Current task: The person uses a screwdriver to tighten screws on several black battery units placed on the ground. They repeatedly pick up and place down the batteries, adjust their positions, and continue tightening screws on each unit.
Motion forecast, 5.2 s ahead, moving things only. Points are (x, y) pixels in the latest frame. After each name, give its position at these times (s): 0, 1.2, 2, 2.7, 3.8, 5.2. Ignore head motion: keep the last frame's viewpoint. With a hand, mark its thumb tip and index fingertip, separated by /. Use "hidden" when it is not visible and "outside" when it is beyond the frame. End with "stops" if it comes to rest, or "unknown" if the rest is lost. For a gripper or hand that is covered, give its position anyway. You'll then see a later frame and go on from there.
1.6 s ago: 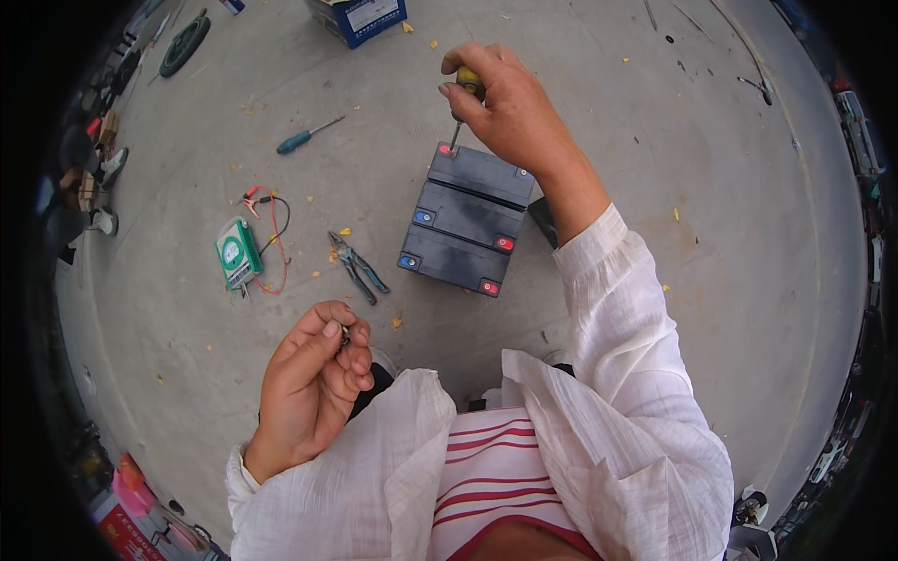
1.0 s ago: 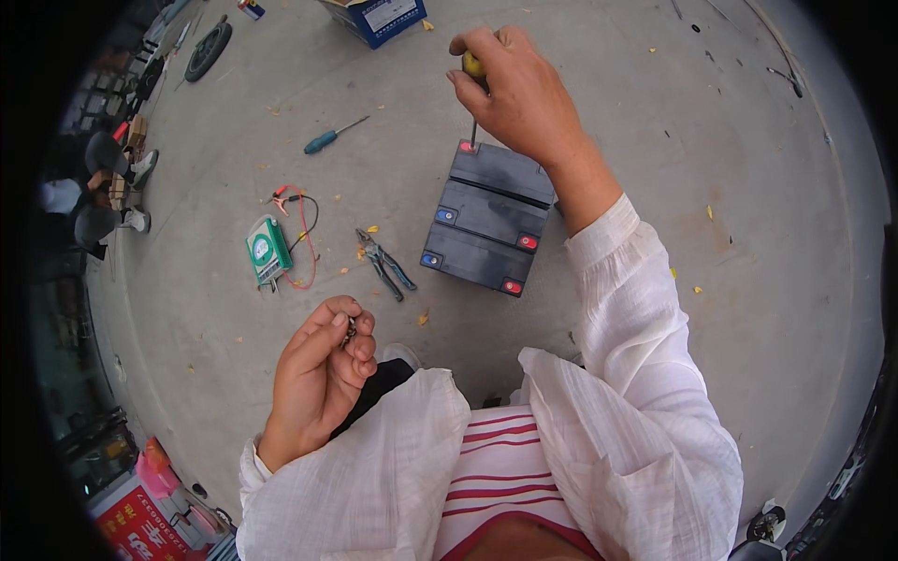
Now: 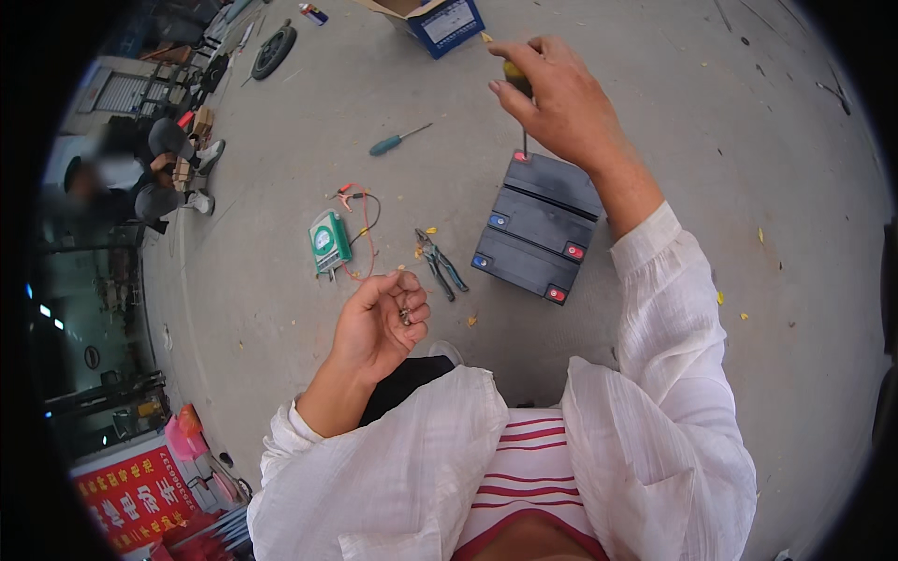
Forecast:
handful of small metal screws: (406, 316) (424, 289) (423, 292) hidden hidden (413, 299)
left hand: (398, 269)/(416, 286) (429, 259)/(444, 271) (428, 260)/(442, 272) unknown
right hand: (510, 84)/(507, 56) (521, 82)/(507, 53) (516, 80)/(504, 51) (522, 80)/(505, 47) (532, 84)/(517, 49) (531, 96)/(530, 72)

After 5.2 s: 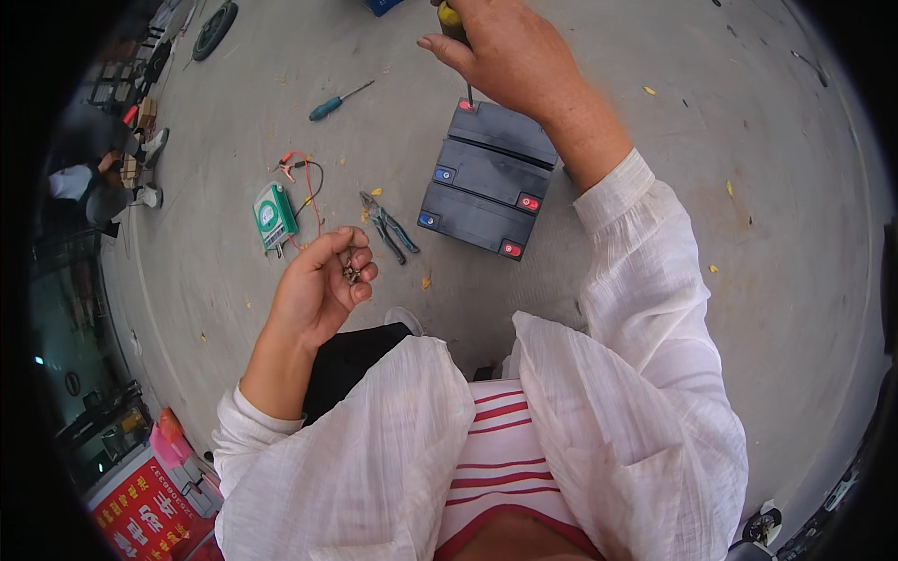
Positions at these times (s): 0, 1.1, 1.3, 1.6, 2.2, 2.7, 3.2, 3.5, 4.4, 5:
yellow and black screwdriver: (457, 39) (459, 25) outside (680, 119) (666, 231) (667, 237) (660, 235) (656, 233) stops
left hand: (349, 224)/(364, 236) (457, 108)/(454, 102) (462, 110)/(456, 105) (466, 105)/(450, 109) (468, 101)/(446, 107) (463, 98)/(440, 104) (460, 89)/(437, 109) (473, 100)/(446, 104) (460, 105)/(444, 117) (409, 93)/(419, 113)
right hand: (461, 33)/(458, 7) (451, 26)/outside outside (707, 116)/(701, 78) (687, 223)/(685, 192) (688, 227)/(686, 199) (679, 224)/(679, 197) (675, 220)/(674, 194) (670, 219)/(671, 194) (667, 220)/(669, 195)

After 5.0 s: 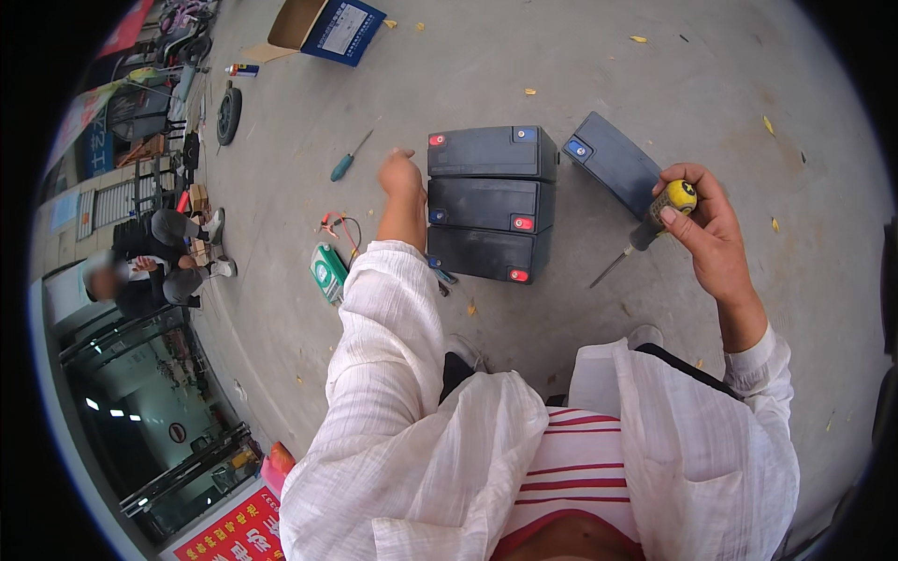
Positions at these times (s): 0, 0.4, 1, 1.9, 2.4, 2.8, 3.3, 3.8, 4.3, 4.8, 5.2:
yellow and black screwdriver: (648, 230) (642, 229) (647, 232) (625, 230) (636, 230) (638, 232) (630, 231) (627, 225) stops
left hand: (394, 141)/(415, 154) (433, 130)/(437, 144) (450, 138)/(427, 145) (396, 147)/(392, 150) (427, 168)/(435, 148) (439, 164)/(441, 150) (438, 172)/(443, 146) (425, 160)/(422, 157) (440, 135)/(420, 141) (435, 135)/(433, 135) (413, 131)/(412, 135)
right hand: (664, 212)/(663, 176) (658, 213)/(655, 177) (676, 204)/(670, 171) (656, 206)/(653, 170) (656, 214)/(656, 177) (656, 215)/(656, 178) (646, 215)/(645, 178) stops

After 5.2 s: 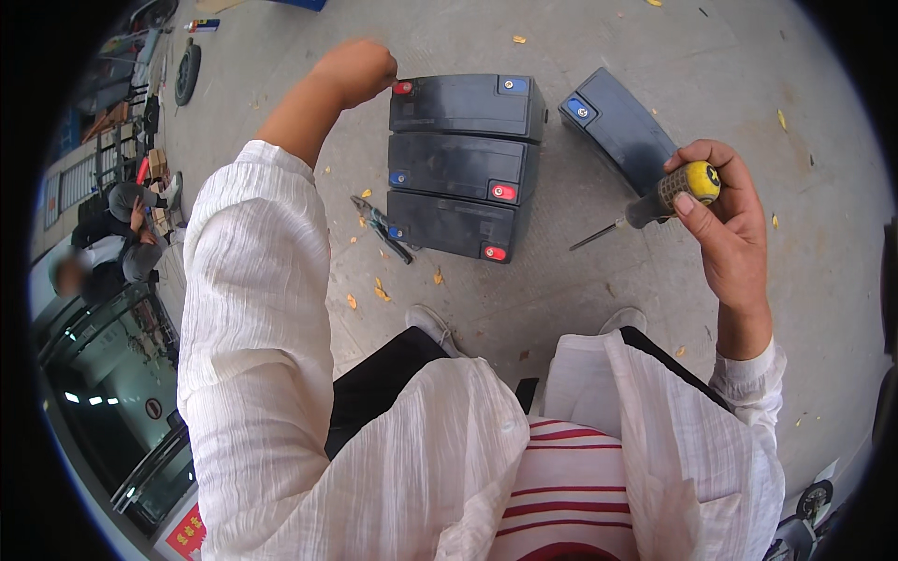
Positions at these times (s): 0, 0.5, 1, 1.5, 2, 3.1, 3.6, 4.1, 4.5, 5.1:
yellow and black screwdriver: (650, 208) (649, 211) (650, 211) (650, 211) (654, 214) (656, 217) (659, 216) (654, 220) (666, 221) (664, 217)
left hand: (379, 75)/(377, 80) (419, 138)/(447, 93) (442, 152)/(466, 101) (478, 163)/(510, 108) (418, 183)/(434, 122) (397, 219)/(406, 159) (360, 226)/(362, 175) (428, 202)/(401, 169) (382, 200)/(380, 179) (435, 236)/(449, 196)

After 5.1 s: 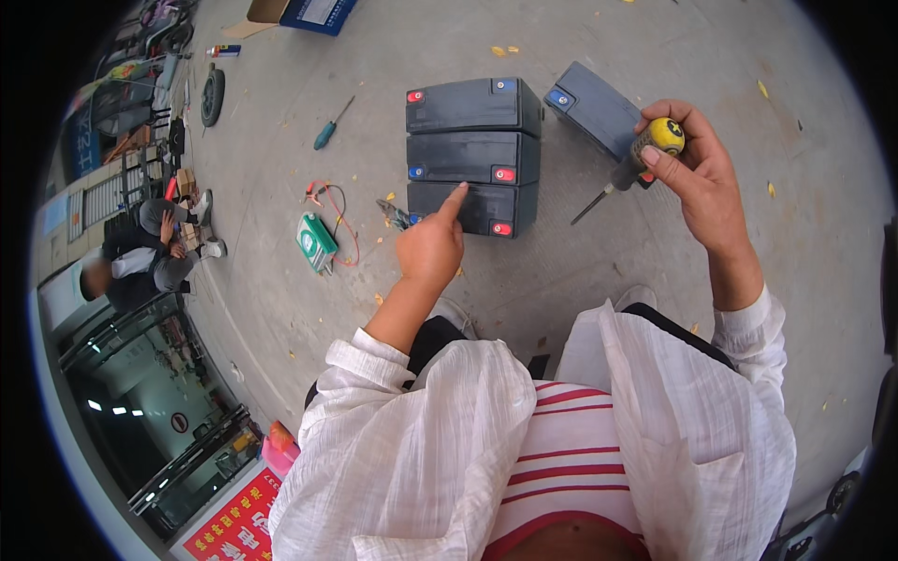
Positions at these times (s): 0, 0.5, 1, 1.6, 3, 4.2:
yellow and black screwdriver: (631, 168) (624, 167) (622, 167) (623, 166) (653, 144) (545, 39)
left hand: (450, 222)/(459, 186) (409, 240)/(407, 197) (415, 250)/(407, 207) (423, 243)/(410, 215) (440, 171)/(457, 174) (296, 284)/(312, 285)
right hand: (647, 151)/(646, 115) (640, 146)/(640, 110) (641, 146)/(640, 110) (639, 148)/(639, 109) (677, 127)/(679, 89) (542, 33)/outside

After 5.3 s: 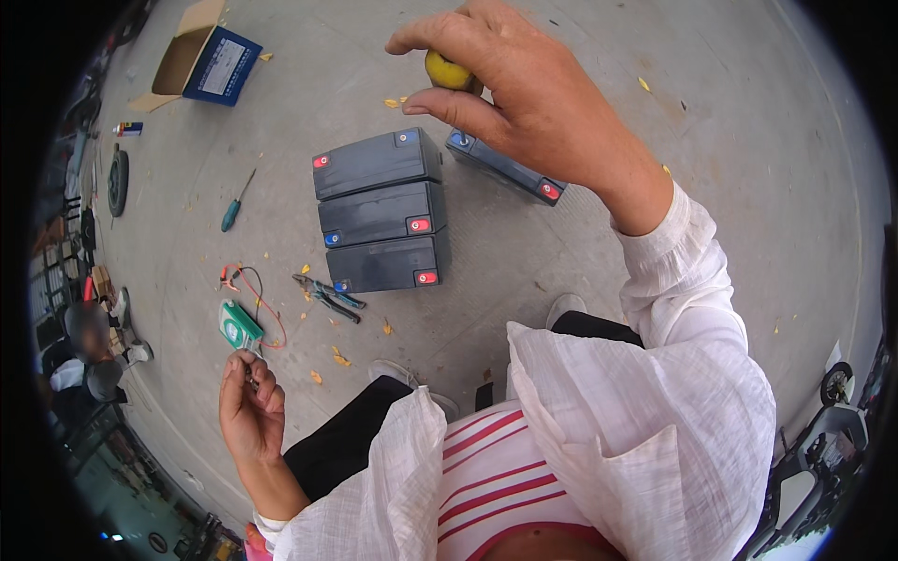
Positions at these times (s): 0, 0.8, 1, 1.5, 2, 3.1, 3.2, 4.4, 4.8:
yellow and black screwdriver: (455, 91) (449, 90) (454, 92) (444, 92) hidden (461, 88) (451, 82) (441, 90) (428, 86)
handful of small metal screws: (251, 379) (265, 379) (264, 372) (259, 371) hidden (278, 385) (278, 382) (292, 366) (291, 366)
left hand: (232, 362)/(245, 357) (250, 368)/(256, 350) (268, 382)/(262, 346) (253, 371)/(254, 352) (260, 362)/(270, 371) (283, 390)/(282, 360) (280, 386)/(281, 359) (276, 350)/(295, 344) (277, 348)/(296, 344)
right hand: (431, 106)/(424, 39) (463, 86)/(410, 33) (456, 98)/(415, 43) (441, 95)/(407, 48) (427, 82)/(432, 49) (466, 58)/(471, 33) (458, 58)/(460, 28) (433, 68)/(435, 30) (438, 67)/(408, 27)

